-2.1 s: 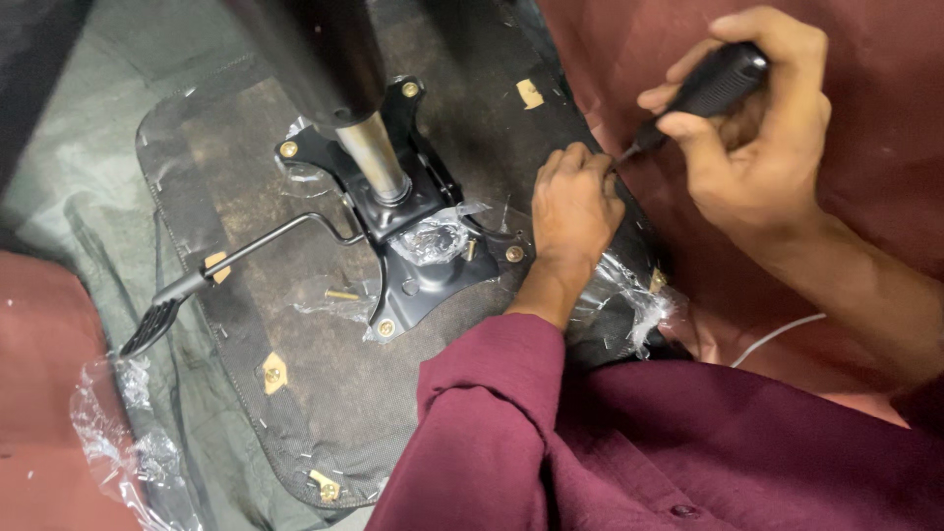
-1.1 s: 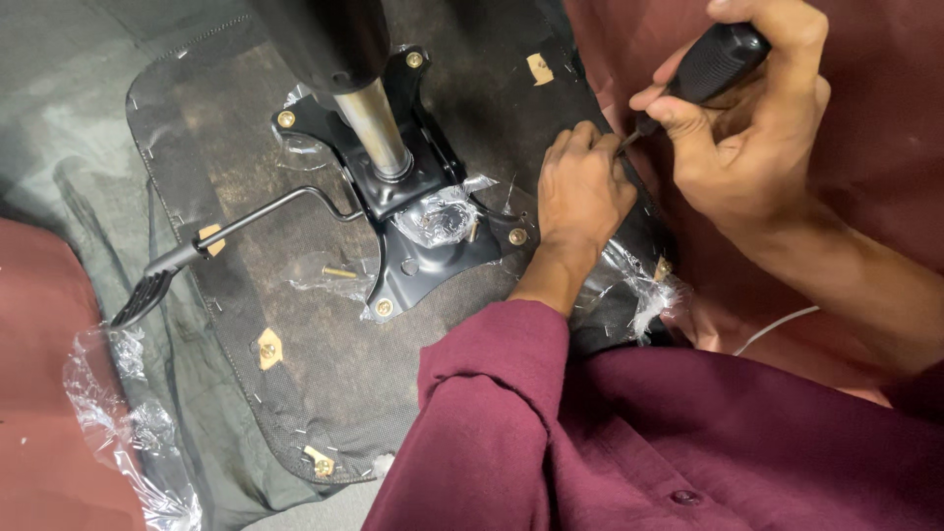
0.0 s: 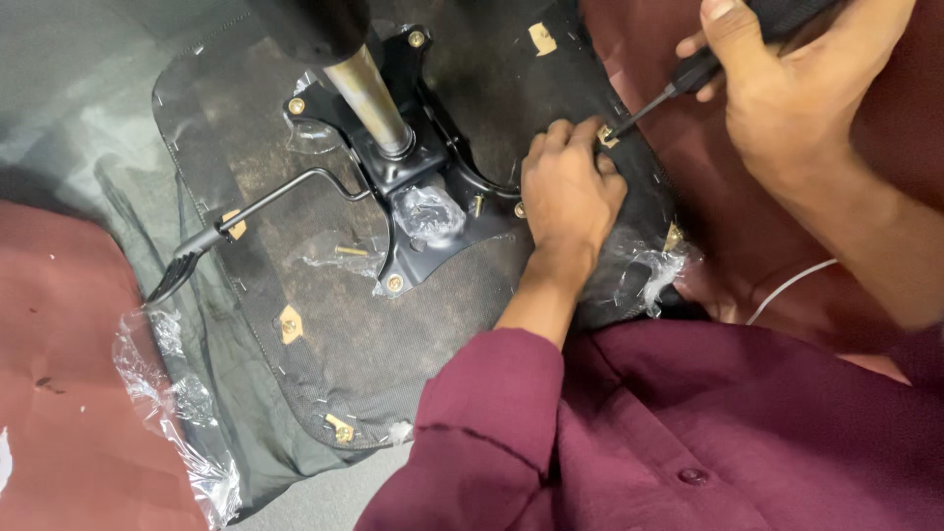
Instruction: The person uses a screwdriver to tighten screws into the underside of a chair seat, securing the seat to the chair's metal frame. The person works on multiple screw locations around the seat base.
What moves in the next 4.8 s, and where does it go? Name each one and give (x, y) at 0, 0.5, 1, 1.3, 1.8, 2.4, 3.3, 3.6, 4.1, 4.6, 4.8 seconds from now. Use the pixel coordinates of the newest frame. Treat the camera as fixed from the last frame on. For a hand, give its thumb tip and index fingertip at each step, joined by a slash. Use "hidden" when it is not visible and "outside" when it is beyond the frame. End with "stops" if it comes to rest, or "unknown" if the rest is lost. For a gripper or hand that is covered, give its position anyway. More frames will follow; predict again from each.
black-handled screwdriver: (702, 65) (702, 74) (705, 73) (708, 83) (728, 67) outside hidden hidden outside outside outside
brass screw: (478, 205) (482, 195) (487, 185) (536, 171) (583, 172) (556, 87) (553, 56) (552, 46) (551, 49) (552, 44) (553, 40)
left hand: (602, 160)/(600, 121) (503, 202)/(472, 180) (490, 188)/(479, 184) (530, 183)/(531, 148) (590, 177)/(578, 170) (561, 91)/(554, 82) (557, 36)/(545, 45) (550, 46)/(553, 35) (546, 47)/(555, 35) (555, 42)/(554, 35) (564, 42)/(558, 35)
right hand: (741, 36)/outside (722, 22)/outside (716, 32)/outside (715, 26)/outside outside outside outside outside outside outside outside

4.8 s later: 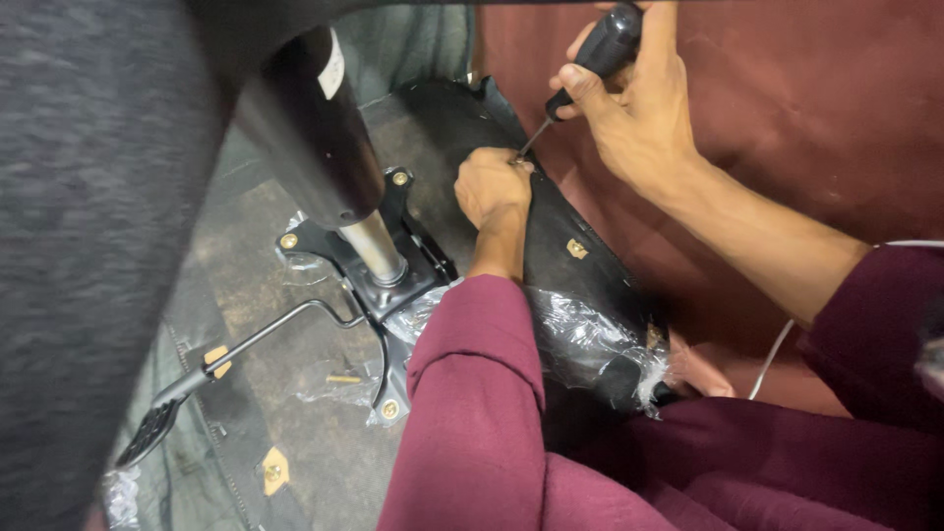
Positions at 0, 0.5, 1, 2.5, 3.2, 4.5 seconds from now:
black-handled screwdriver: (584, 74) (582, 73) (584, 72) (591, 65) (571, 71) (551, 63)
left hand: (524, 161)/(518, 155) (504, 164)/(509, 147) (512, 160)/(507, 147) (495, 156)/(495, 140) (513, 171)/(511, 154) (517, 153)/(512, 156)
right hand: (571, 65)/(615, 10) (573, 68)/(614, 5) (571, 61)/(610, 4) (592, 28)/(624, 1) (572, 41)/(607, 6) (526, 57)/(563, 10)

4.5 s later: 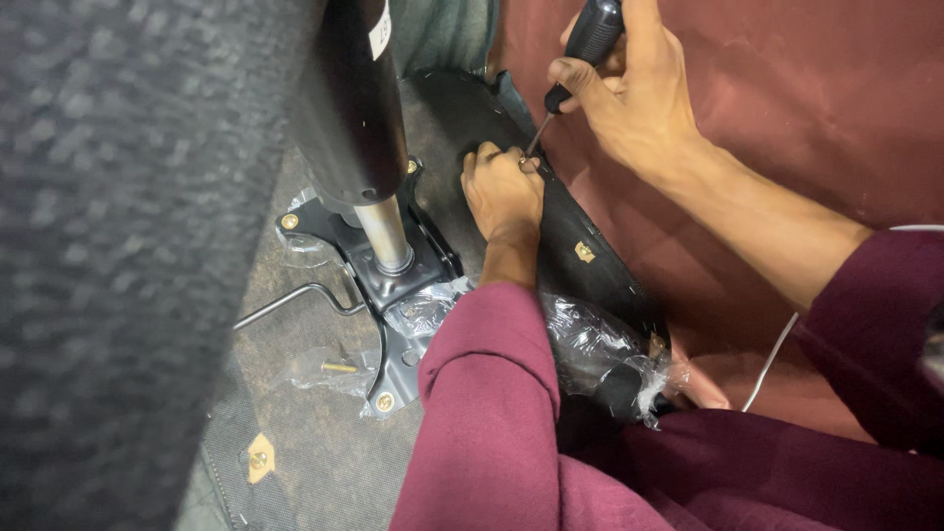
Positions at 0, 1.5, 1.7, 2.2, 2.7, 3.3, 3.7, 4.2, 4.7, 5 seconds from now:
black-handled screwdriver: (575, 66) (576, 68) (570, 68) (560, 58) (550, 61) (565, 73) (526, 67) (542, 62) (539, 64) (504, 68)
right hand: (550, 59)/(590, 14) (576, 42)/(594, 23) (561, 49)/(589, 28) (553, 47)/(586, 5) (533, 44)/(570, 5) (535, 59)/(598, 14) (537, 71)/(533, 6) (510, 54)/(560, 11) (495, 53)/(556, 11) (490, 78)/(488, 10)

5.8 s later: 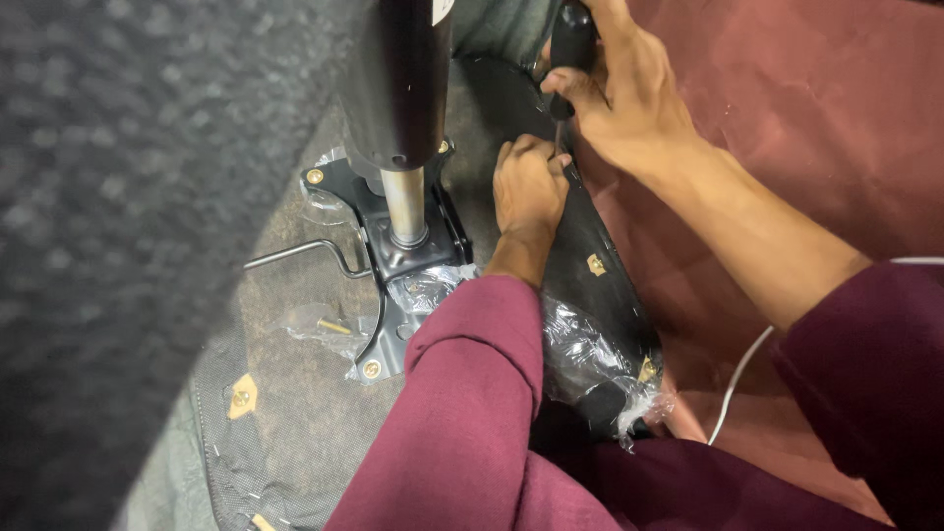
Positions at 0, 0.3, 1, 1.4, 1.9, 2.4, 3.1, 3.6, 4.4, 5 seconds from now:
black-handled screwdriver: (568, 71) (586, 67) (642, 59) (643, 60) (641, 61) (614, 61) (594, 65) (574, 71) (567, 75) (587, 70)
left hand: (561, 154)/(553, 162) (561, 161)/(559, 149) (566, 161)/(547, 158) (557, 174)/(559, 163) (561, 179)/(555, 163) (556, 150)/(546, 151) (557, 150)/(551, 157) (557, 149)/(550, 157) (551, 149)/(549, 154) (562, 148)/(547, 156)
right hand: (553, 78)/outside (549, 52)/(605, 19) outside outside outside (611, 18)/(650, 11) (569, 51)/(619, 23) (568, 72)/(577, 11) (554, 91)/(554, 24) (550, 57)/(602, 12)

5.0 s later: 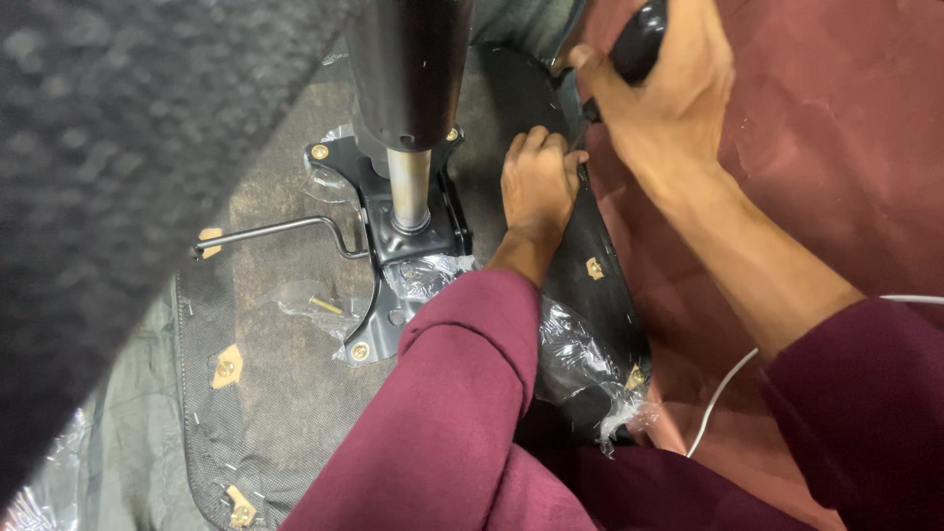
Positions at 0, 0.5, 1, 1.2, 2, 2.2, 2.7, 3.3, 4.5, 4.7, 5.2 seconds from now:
black-handled screwdriver: (619, 71) (604, 80) (579, 69) (576, 74) (616, 63) (601, 62) (611, 63) (578, 62) (611, 68) (638, 56) (650, 53)
left hand: (580, 151)/(564, 156) (566, 158)/(567, 157) (563, 162)/(563, 156) (561, 170)/(563, 158) (571, 160)/(562, 164) (572, 160)/(564, 161) (577, 145)/(567, 149) (560, 159)/(566, 150) (568, 169)/(569, 159) (571, 161)/(559, 154) (571, 176)/(568, 171)
right hand: (583, 54)/(643, 13) (565, 72)/(623, 8) (568, 95)/outside (534, 96)/(586, 23) (591, 46)/(640, 9) (582, 59)/outside (582, 45)/(644, 11) (551, 93)/(599, 6) (593, 67)/(635, 6) (620, 37)/outside (646, 22)/outside

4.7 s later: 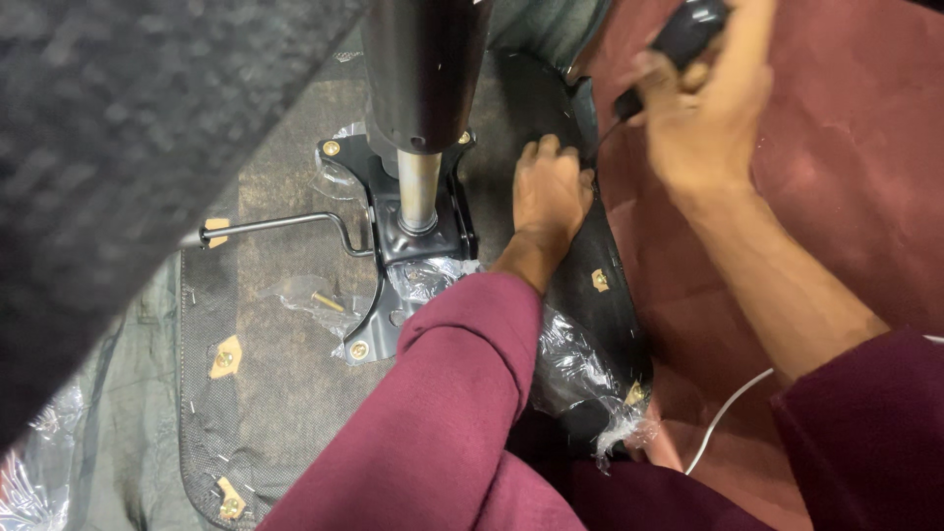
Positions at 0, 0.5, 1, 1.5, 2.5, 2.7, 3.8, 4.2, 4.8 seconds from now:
black-handled screwdriver: (658, 71) (670, 69) (663, 71) (645, 79) (639, 87) (638, 87) (637, 93) (633, 96) (625, 108)
right hand: (640, 51)/(693, 5) (668, 38)/outside (666, 30)/(723, 2) (635, 56)/(693, 10) (622, 80)/(662, 31) (615, 77)/(659, 30) (607, 85)/(694, 29) (629, 95)/(660, 46) (602, 120)/(648, 48)

